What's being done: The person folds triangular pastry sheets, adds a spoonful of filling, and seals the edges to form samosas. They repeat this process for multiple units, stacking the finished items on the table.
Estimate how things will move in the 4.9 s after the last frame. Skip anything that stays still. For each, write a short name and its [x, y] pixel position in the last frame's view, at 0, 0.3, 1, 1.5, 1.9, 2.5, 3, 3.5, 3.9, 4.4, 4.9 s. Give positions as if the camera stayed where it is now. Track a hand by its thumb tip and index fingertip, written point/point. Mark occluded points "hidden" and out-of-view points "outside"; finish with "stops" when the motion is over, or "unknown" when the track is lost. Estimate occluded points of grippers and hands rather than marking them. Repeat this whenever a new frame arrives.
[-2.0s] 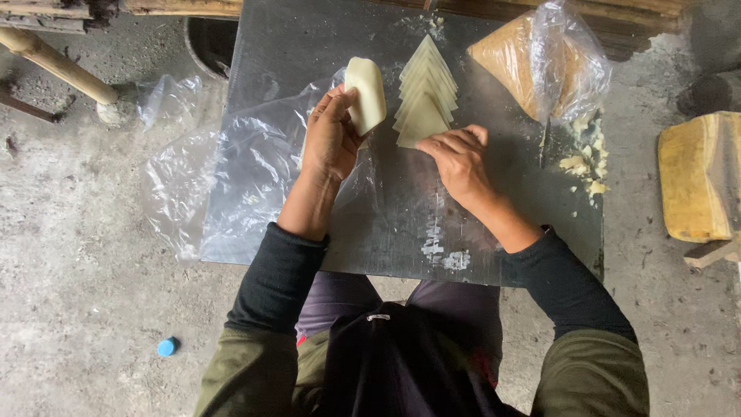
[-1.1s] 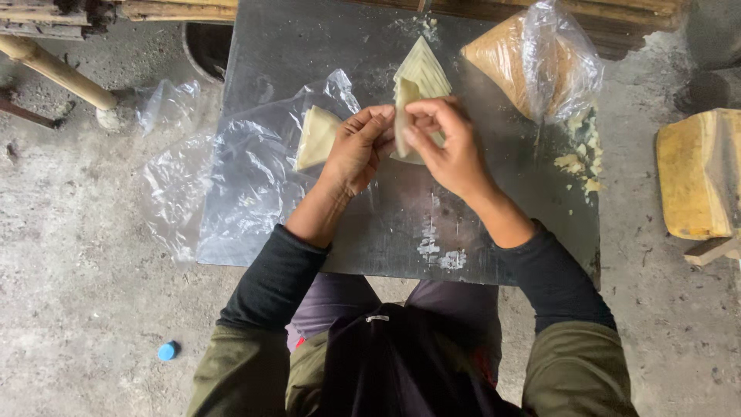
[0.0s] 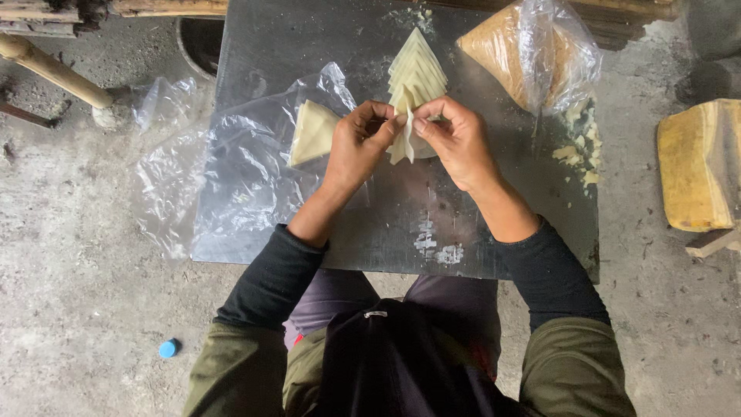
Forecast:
bunch of triangular pastry sheets: [404, 123] [408, 120] [403, 123] [362, 101] [356, 94] [362, 96] [391, 114] [390, 119] [374, 110] [377, 111] [411, 128]
triangular pastry sheet: hidden hidden [424, 120] [463, 88] [410, 128] [411, 131] [415, 148] [415, 148] hidden hidden hidden
triangular pastry sheet: hidden hidden hidden hidden hidden hidden hidden [442, 104] [411, 141] [410, 144] [411, 165]
left hand: [399, 122]/[397, 118] [406, 127]/[404, 122] [399, 118]/[401, 118] [354, 92]/[360, 95] [343, 84]/[349, 92] [351, 88]/[355, 93] [389, 113]/[387, 114] [384, 107]/[384, 112] [364, 94]/[363, 102] [367, 95]/[365, 102] [394, 118]/[408, 119]
right hand: [415, 123]/[415, 118] [420, 117]/[420, 116] [433, 117]/[436, 102] [478, 74]/[480, 71] [420, 141]/[413, 137] [412, 155]/[406, 153] [423, 136]/[428, 117] [447, 107]/[449, 96] [419, 142]/[416, 139] [415, 166]/[409, 159] [413, 148]/[425, 123]

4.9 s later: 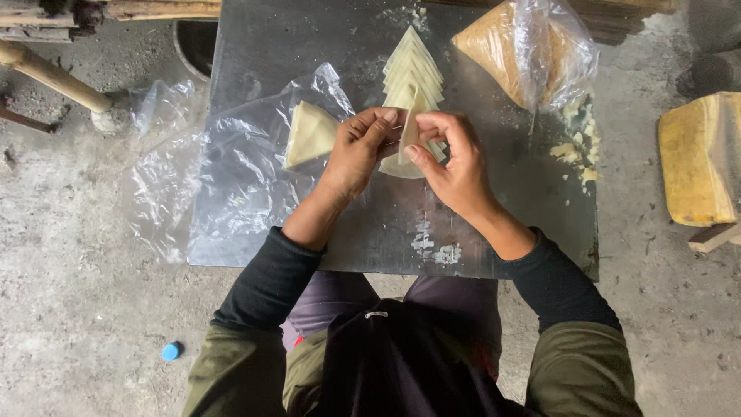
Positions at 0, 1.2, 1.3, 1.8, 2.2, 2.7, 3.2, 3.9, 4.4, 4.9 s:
bunch of triangular pastry sheets: [409, 127] [410, 132] [408, 132] [412, 135] [404, 134] [356, 92] [356, 91] [372, 102] [423, 154] [421, 155]
triangular pastry sheet: hidden hidden hidden [431, 144] [450, 129] [402, 138] [404, 149] [405, 161] [408, 185] [408, 185]
left hand: [392, 118]/[405, 119] [403, 126]/[405, 123] [401, 120]/[404, 122] [415, 139]/[410, 134] [391, 121]/[387, 119] [345, 87]/[341, 87] [346, 88]/[341, 88] [361, 96]/[358, 98] [409, 140]/[417, 140] [408, 143]/[416, 143]
right hand: [411, 148]/[423, 123] [416, 155]/[419, 131] [417, 155]/[418, 133] [437, 138]/[435, 127] [458, 117]/[459, 111] [415, 150]/[407, 148] [412, 178]/[405, 173] [405, 186]/[411, 166] [425, 154]/[435, 135] [434, 151]/[434, 141]

